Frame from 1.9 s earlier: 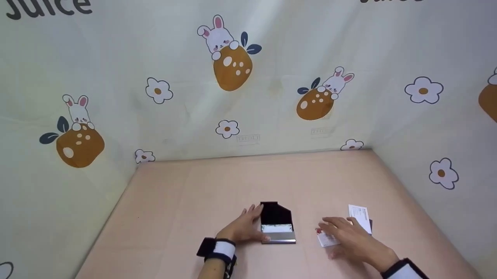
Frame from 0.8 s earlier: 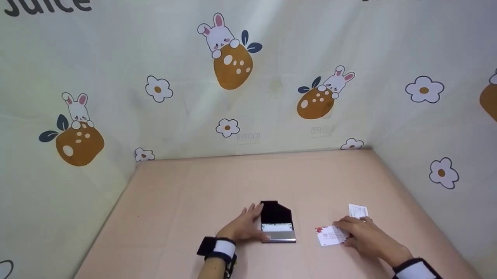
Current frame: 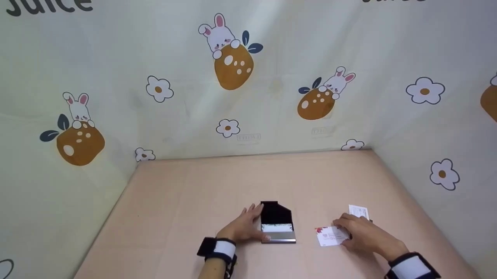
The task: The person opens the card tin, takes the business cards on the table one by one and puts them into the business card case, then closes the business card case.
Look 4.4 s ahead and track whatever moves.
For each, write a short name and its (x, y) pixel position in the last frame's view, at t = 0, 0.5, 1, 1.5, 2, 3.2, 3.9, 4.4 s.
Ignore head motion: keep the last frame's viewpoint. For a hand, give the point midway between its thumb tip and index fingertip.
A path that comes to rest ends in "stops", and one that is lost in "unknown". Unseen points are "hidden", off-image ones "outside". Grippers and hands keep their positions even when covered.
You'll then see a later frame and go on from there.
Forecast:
white business card with red flowers: (332, 236) (332, 235) (330, 231) (319, 222) (306, 217) (278, 221) stops
right hand: (334, 238) (336, 237) (335, 235) (324, 225) (311, 219) (282, 222) (280, 227) (280, 226)

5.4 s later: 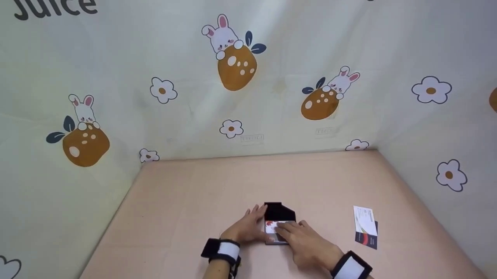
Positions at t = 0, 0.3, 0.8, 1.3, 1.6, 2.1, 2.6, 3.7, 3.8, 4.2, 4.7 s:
white business card with gray text: (365, 220) (365, 220) (365, 220) (365, 220) (365, 220) (365, 220) (363, 219) (363, 220) (363, 220) (362, 220) (345, 214)
right hand: (281, 241) (281, 242) (280, 248) (297, 234) (319, 229) (344, 224) (360, 227) (365, 232) (364, 233) (365, 233) (350, 223)

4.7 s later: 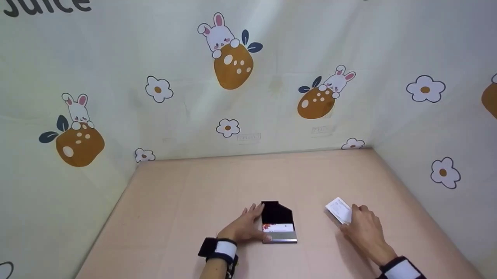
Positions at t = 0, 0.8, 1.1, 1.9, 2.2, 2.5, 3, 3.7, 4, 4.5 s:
white business card with gray text: (342, 212) (304, 211) (296, 211) (279, 220) (277, 221) (278, 222) (278, 223) (277, 223) (278, 226) (277, 227)
right hand: (346, 221) (309, 216) (302, 216) (284, 220) (281, 221) (282, 222) (281, 228) (284, 228) (283, 231) (285, 234)

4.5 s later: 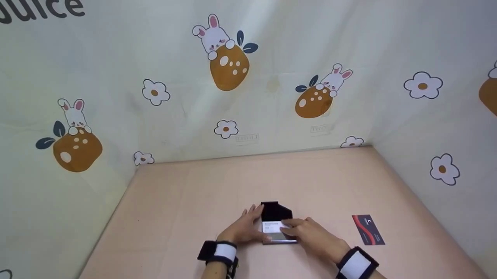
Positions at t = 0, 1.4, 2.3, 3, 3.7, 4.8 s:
right hand: (285, 235) (286, 233) (303, 235) (323, 240) (344, 241) (357, 242)

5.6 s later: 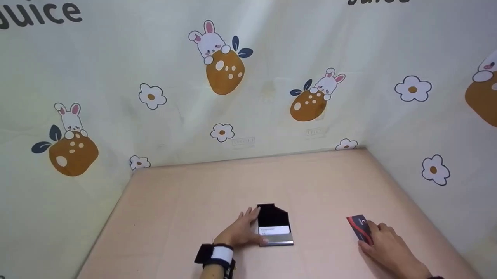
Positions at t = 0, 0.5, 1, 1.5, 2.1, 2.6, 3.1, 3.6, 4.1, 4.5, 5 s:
dark business card with red stripe: (361, 229) (362, 228) (362, 229) (357, 229) (347, 226) (338, 226) (331, 227) (322, 227) (314, 226) (307, 223) (298, 219)
right hand: (360, 235) (366, 235) (367, 236) (362, 235) (356, 232) (344, 232) (339, 232) (330, 232) (320, 229) (313, 226) (303, 224)

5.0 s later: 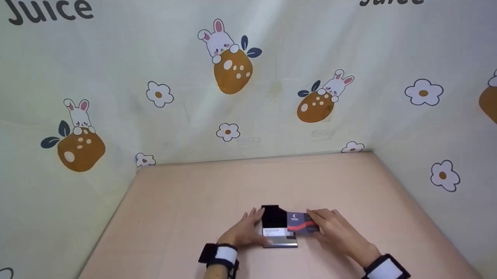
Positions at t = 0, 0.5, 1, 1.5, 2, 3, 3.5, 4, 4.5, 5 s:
dark business card with red stripe: (303, 222) (293, 224) (285, 224) (280, 225) (279, 225) (278, 225) (277, 227) (278, 230) stops
right hand: (308, 226) (299, 225) (291, 224) (286, 224) (284, 226) (282, 231) (285, 233) (285, 239) (286, 243) (285, 244)

